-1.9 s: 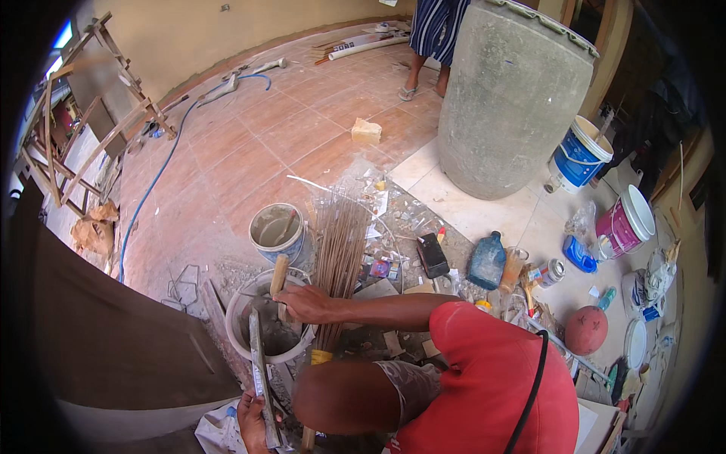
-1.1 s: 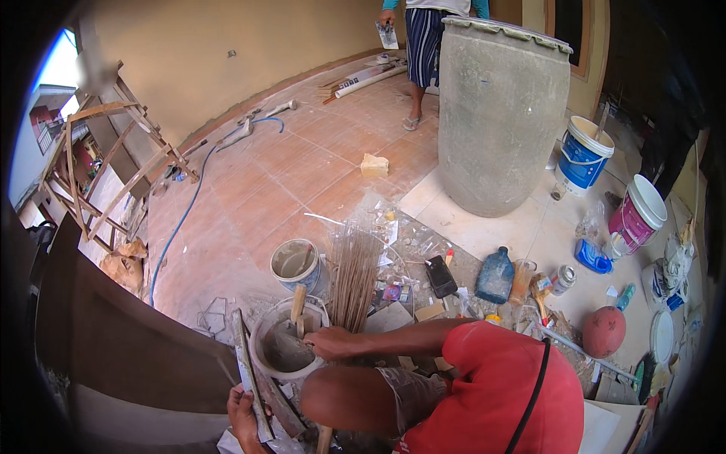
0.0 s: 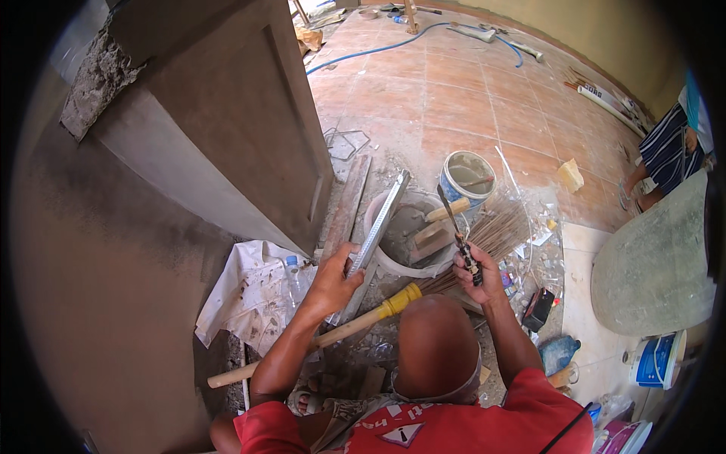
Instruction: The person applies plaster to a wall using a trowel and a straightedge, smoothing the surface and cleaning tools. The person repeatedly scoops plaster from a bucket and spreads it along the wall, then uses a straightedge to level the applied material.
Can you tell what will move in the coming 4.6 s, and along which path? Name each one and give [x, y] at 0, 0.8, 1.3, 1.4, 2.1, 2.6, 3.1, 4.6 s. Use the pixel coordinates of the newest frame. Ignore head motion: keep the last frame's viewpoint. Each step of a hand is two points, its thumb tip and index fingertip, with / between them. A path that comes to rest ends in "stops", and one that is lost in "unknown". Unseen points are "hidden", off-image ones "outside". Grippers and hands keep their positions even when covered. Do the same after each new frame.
long metal straightedge: [373, 238] [381, 240] [378, 230] [381, 227] [383, 237] [375, 225] [388, 191] [400, 204]
wide putty knife with black patterned handle: [458, 235] [455, 206] [455, 218] [456, 217] [453, 183] [423, 223] [416, 253] [436, 204]
left hand: [363, 274]/[359, 254] [368, 278]/[367, 255] [362, 249]/[374, 242] [363, 246]/[380, 240] [368, 248]/[388, 245] [366, 228]/[381, 225] [376, 206]/[388, 203] [395, 223]/[407, 218]
right hand: [474, 247]/[461, 241] [459, 219]/[456, 213] [468, 239]/[460, 227] [467, 237]/[458, 224] [468, 197]/[460, 188] [442, 235]/[431, 227] [439, 264]/[428, 254] [451, 224]/[445, 212]

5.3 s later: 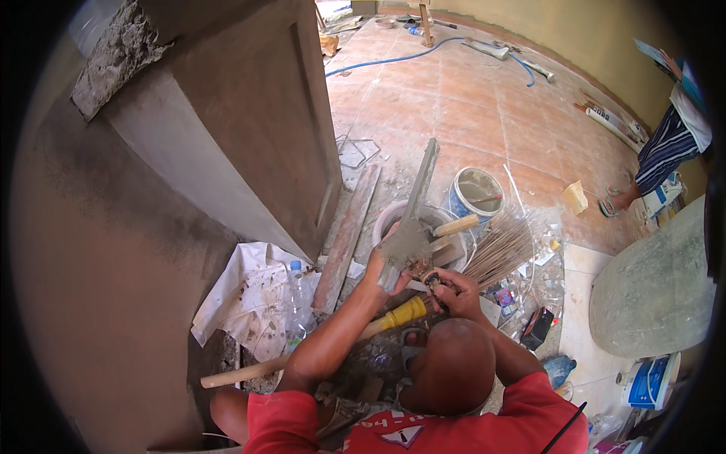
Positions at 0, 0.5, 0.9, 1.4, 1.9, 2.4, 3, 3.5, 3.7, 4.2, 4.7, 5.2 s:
long metal straightedge: [412, 212] [418, 216] [426, 224] [419, 216] [427, 201] [435, 195] [395, 204] [443, 212] [441, 220] [409, 226] [419, 217] [443, 234]
wide putty knife with black patterned handle: [420, 268] [497, 187] [491, 167] [462, 236] [500, 176] [498, 165] [453, 257] hidden hidden hidden hidden hidden
left hand: [400, 225]/[413, 218] [401, 230]/[411, 220] [409, 235]/[418, 227] [408, 235]/[409, 218] [408, 247]/[406, 221] [411, 254]/[410, 228] [380, 263]/[372, 232] [422, 270]/[415, 224] [418, 282]/[415, 240] [396, 284]/[394, 248] [397, 281]/[400, 242] [407, 293]/[412, 256]
right hand: [436, 289]/[428, 273] [507, 207]/[500, 198] [499, 182]/[494, 173] [480, 253]/[471, 239] [515, 196]/[506, 187] [515, 186]/[503, 176] [463, 259]/[456, 249] [443, 261]/[440, 256] [446, 261]/[443, 255] [453, 269]/[451, 263] [459, 280]/[460, 274] [451, 280]/[453, 274]

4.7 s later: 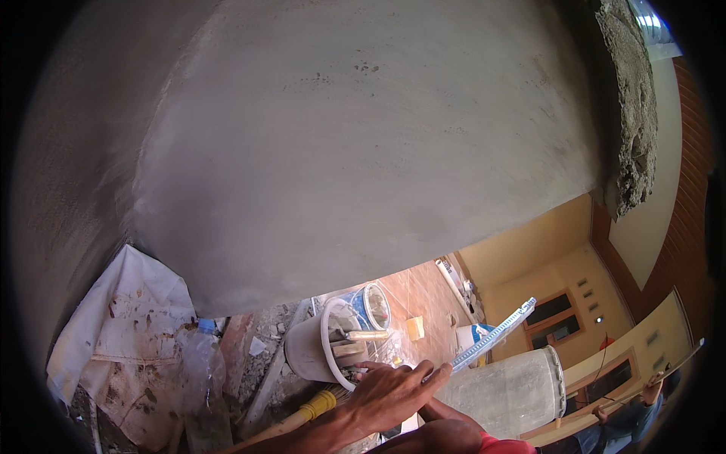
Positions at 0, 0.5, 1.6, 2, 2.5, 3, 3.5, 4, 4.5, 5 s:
long metal straightedge: [476, 351] [489, 363] [401, 369] [378, 372] [324, 353] [344, 372] [360, 375] [374, 358] [358, 349] [357, 354]
wide putty knife with black patterned handle: hidden hidden hidden hidden [356, 362] [381, 344] [367, 357] [362, 367] [380, 358] [370, 358]
left hand: [424, 390]/[442, 363] [437, 399]/[453, 374] [356, 420]/[368, 395] [344, 419]/[351, 394] [331, 393]/[307, 374] [336, 389]/[334, 382] [355, 391]/[351, 381] [371, 379]/[361, 369] [363, 376]/[337, 363] [360, 376]/[337, 365]
right hand: [360, 380]/[353, 374] [354, 379]/[348, 373] [342, 380]/[343, 361] [348, 376]/[349, 361] [374, 384]/[368, 368] [382, 371]/[381, 352] [363, 374]/[380, 357] [359, 379]/[374, 367] [385, 374]/[385, 357] [377, 373]/[375, 355]

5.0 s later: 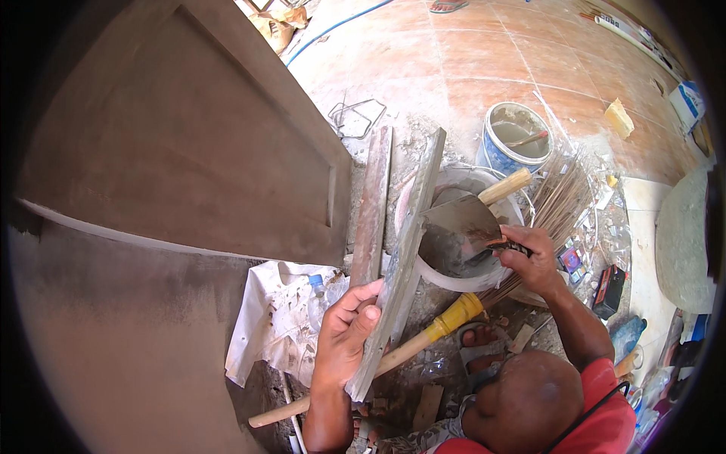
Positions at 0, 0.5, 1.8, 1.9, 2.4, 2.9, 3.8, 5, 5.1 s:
long metal straightedge: [400, 263] [394, 260] [271, 389] [272, 388] [263, 386] [280, 378] [262, 347] [311, 348] [302, 348]
wide putty knife with black patterned handle: [482, 239] [464, 267] [220, 211] [223, 195] [291, 240] [336, 323] [392, 296] [441, 253] [434, 235]
left hand: [373, 306]/[381, 286] [377, 284]/[386, 271] [268, 431]/[267, 415] [270, 428]/[268, 412] [254, 432]/[261, 411] [260, 431]/[276, 400] [259, 433]/[253, 393] [276, 441]/[263, 409] [277, 433]/[264, 404]
right hand: [501, 259]/[493, 230] [482, 286]/[471, 261] [273, 248]/[219, 235] [272, 252]/[217, 225] [349, 266]/[289, 279] [357, 342]/[334, 321] [388, 317]/[376, 307] [416, 249]/[428, 247] [420, 223]/[425, 218]

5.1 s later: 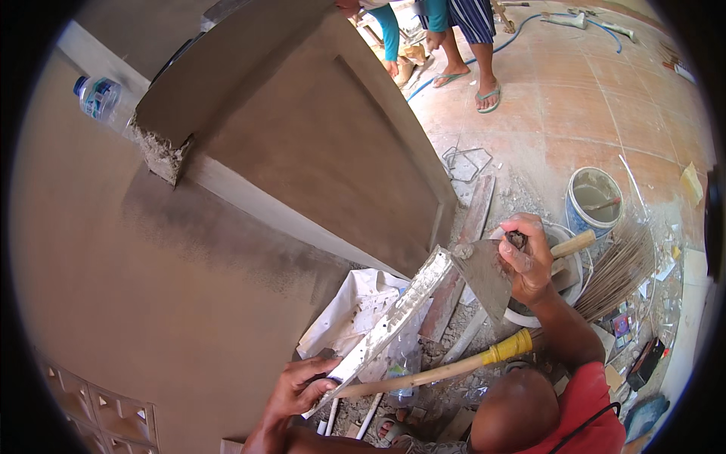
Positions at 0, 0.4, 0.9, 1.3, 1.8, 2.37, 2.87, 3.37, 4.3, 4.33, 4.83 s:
long metal straightedge: [386, 328] [386, 344] [364, 341] [362, 339] [366, 340] [363, 338] [364, 338] [363, 342] [362, 346] [362, 347] [367, 348]
wide putty knife with black patterned handle: [499, 263] [384, 199] [294, 119] [276, 109] [272, 91] [276, 95] [279, 98] hidden hidden hidden [290, 88]
left hand: [336, 387]/[338, 362] [337, 393]/[343, 369] [323, 396]/[325, 376] [322, 394]/[324, 374] [325, 396]/[327, 375] [321, 394]/[324, 370] [323, 393]/[326, 370] [322, 397]/[325, 377] [322, 402]/[325, 381] stops
right hand: [493, 255]/[494, 248] [389, 175]/[367, 173] [298, 107]/[285, 102] [288, 98]/[272, 94] [288, 84]/[269, 86] [324, 63]/[312, 55] [290, 97]/[272, 92] [296, 85]/[274, 74] [290, 92]/[276, 86] [292, 89]/[281, 84] [297, 107]/[281, 100]

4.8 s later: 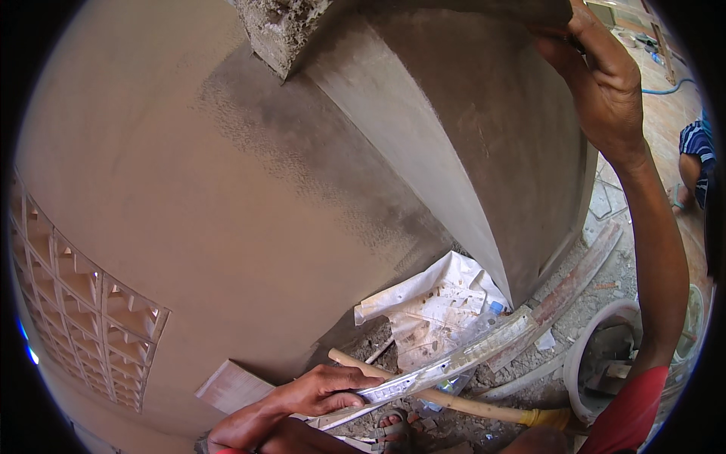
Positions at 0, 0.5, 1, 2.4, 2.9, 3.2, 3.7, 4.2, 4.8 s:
long metal straightedge: [442, 370] [442, 369] [443, 369] [441, 371] [440, 376] [439, 377] [439, 381] [433, 391] [434, 392]
wide putty knife with black patterned handle: [539, 14] hidden hidden [590, 36] [534, 39] [548, 20] [554, 89] [493, 123] [487, 98]
left hand: [363, 407]/[378, 384] [362, 409]/[376, 385] [364, 408]/[378, 384] [358, 408]/[376, 385] [356, 411]/[375, 387] [355, 412]/[374, 388] [357, 415]/[374, 393] [346, 422]/[366, 399] [347, 422]/[366, 399]
right hand: [535, 46]/[522, 21] [564, 35]/[556, 19] [533, 35]/[515, 8] [577, 49]/[574, 19] [542, 61]/[526, 35] [539, 45]/[523, 15] [576, 107]/[557, 70] [536, 179]/[518, 118] [526, 158]/[502, 88]

